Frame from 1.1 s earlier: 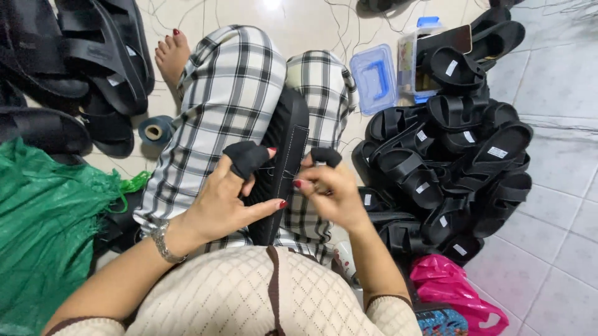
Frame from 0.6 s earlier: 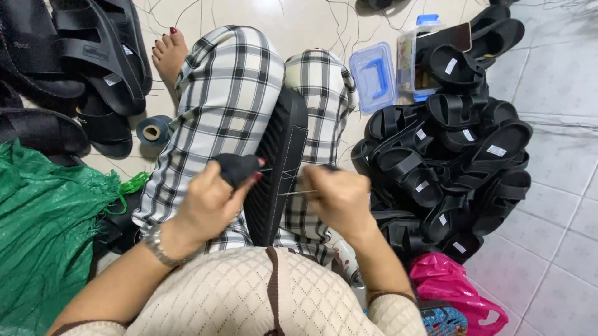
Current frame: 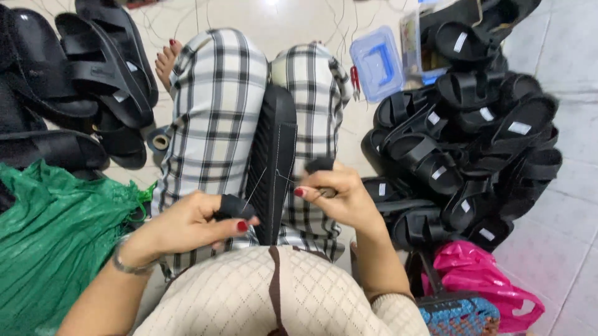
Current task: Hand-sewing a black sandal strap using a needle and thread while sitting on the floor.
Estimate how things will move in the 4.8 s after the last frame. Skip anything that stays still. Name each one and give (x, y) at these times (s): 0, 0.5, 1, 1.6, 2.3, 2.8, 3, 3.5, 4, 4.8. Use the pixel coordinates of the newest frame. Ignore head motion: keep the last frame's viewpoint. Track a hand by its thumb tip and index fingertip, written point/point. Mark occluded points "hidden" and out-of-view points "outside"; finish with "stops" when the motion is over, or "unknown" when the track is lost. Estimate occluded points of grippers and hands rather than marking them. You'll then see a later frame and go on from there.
sewing awl with wooden handle: (322, 192) (318, 154) (307, 169) (310, 173) (292, 169) (291, 169) (291, 171) (343, 188) (351, 195) (313, 176)
thin sewing thread: (260, 183) (267, 182) (247, 173) (256, 176) (258, 178) (263, 189) (257, 184) (258, 172) (258, 175) (282, 166)
left hand: (233, 218)/(248, 209) (257, 217)/(231, 235) (182, 139)/(157, 84) (271, 205)/(273, 118) (251, 186)/(235, 177) (271, 201)/(261, 183) (249, 178)/(252, 164) (273, 199)/(250, 152) (263, 194)/(248, 159) (252, 197)/(239, 171)
right hand: (299, 191)/(300, 191) (297, 140)/(297, 145) (312, 178)/(292, 160) (320, 187)/(289, 163) (293, 173)/(298, 166) (296, 174)/(286, 167) (295, 177)/(285, 169) (343, 203)/(329, 175) (339, 208)/(334, 208) (296, 182)/(307, 143)

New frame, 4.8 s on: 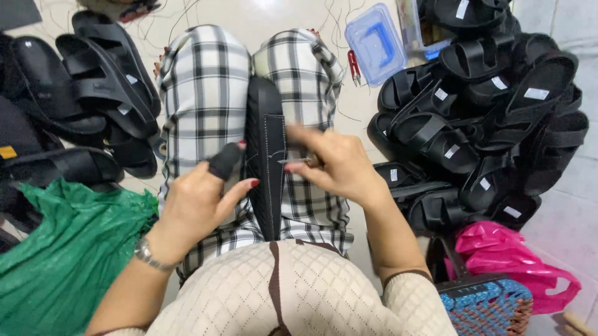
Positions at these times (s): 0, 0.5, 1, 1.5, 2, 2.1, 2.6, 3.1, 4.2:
black sandal with white stitching: (266, 157) (265, 161) (262, 171) (258, 177) (254, 157) (251, 157) (253, 153) (250, 149) (259, 161)
sewing awl with wooden handle: (306, 161) (311, 139) (269, 128) (326, 140) (298, 154) (299, 155) (299, 158) (285, 154) (307, 167)
thin sewing thread: (274, 155) (265, 163) (253, 178) (251, 182) (238, 163) (241, 165) (245, 164) (246, 162) (254, 158)
left hand: (248, 188)/(231, 164) (247, 183)/(220, 197) (284, 228)/(243, 207) (221, 226)/(209, 215) (253, 197)/(234, 99) (260, 197)/(240, 103) (268, 198)/(255, 103) (265, 188)/(242, 123) (255, 190)/(235, 145)
right hand: (290, 169)/(296, 129) (285, 129)/(283, 139) (241, 129)/(263, 87) (302, 151)/(301, 121) (303, 166)/(278, 150) (301, 165)/(277, 149) (318, 170)/(279, 149) (282, 160)/(279, 146) (289, 165)/(290, 154)

